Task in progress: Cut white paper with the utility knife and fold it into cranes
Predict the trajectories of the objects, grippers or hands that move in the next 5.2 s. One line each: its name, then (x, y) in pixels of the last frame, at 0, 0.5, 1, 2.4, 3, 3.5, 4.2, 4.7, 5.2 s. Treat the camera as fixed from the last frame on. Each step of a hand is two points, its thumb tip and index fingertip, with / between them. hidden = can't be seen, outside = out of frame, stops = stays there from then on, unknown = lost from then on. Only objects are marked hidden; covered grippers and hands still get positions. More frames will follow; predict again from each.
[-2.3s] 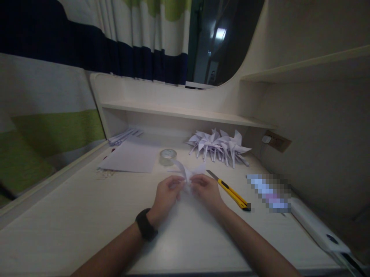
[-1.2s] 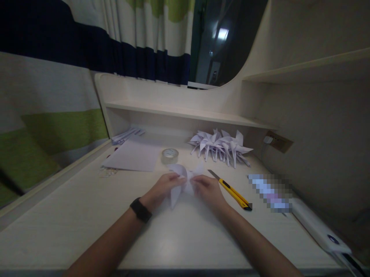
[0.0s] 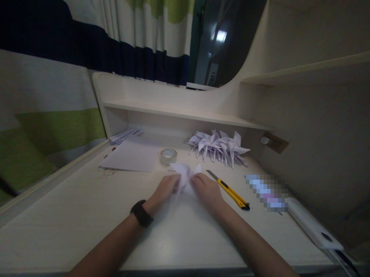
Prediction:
left hand: (183, 176)/(184, 184) (184, 180)/(188, 179) (186, 180)/(188, 183) (187, 185)/(189, 185) (187, 187)/(188, 189) (189, 191)/(188, 192) (192, 194)/(190, 193) (187, 187)/(191, 185) (187, 190)/(189, 187)

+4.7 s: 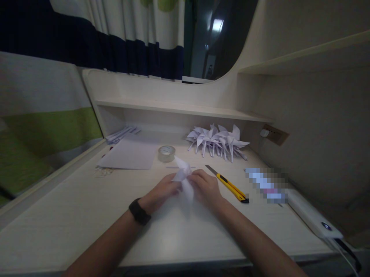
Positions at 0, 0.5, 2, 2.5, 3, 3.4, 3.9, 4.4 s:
white paper pinwheel: (184, 176) (183, 179) (184, 175) (187, 176) (186, 175) (189, 175) (190, 170) (190, 166)
left hand: (185, 183)/(189, 181) (184, 186)/(187, 182) (183, 179)/(181, 184) (184, 178)/(183, 184) (185, 178)/(183, 185) (185, 178)/(185, 184) (184, 172)/(187, 175) (186, 170)/(190, 172)
right hand: (193, 182)/(187, 180) (190, 182)/(188, 182) (194, 181)/(188, 179) (193, 182)/(189, 179) (192, 181)/(189, 181) (194, 184)/(189, 182) (197, 174)/(196, 177) (199, 171)/(197, 173)

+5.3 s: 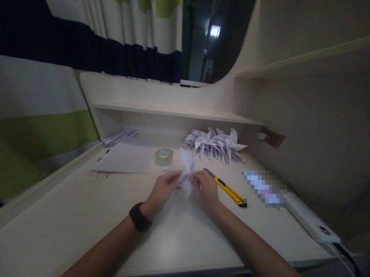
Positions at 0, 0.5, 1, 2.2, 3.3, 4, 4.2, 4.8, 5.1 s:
white paper pinwheel: (187, 173) (186, 176) (180, 178) (185, 181) (211, 164) (200, 172) (196, 174) stops
thin rolled paper stick: (176, 171) (176, 171) (176, 171) (176, 171) (183, 163) (175, 194) (176, 198) stops
left hand: (184, 178)/(188, 176) (183, 180)/(185, 181) (181, 181)/(186, 179) (187, 182)/(188, 187) (191, 163)/(192, 163) (189, 183)/(190, 177) (192, 183)/(192, 177) (192, 182)/(194, 176) (191, 179)/(195, 175)
right hand: (193, 180)/(190, 179) (190, 181)/(188, 183) (193, 179)/(195, 163) (189, 186)/(188, 176) (214, 171)/(211, 160) (203, 178)/(200, 166) (198, 179)/(195, 168) stops

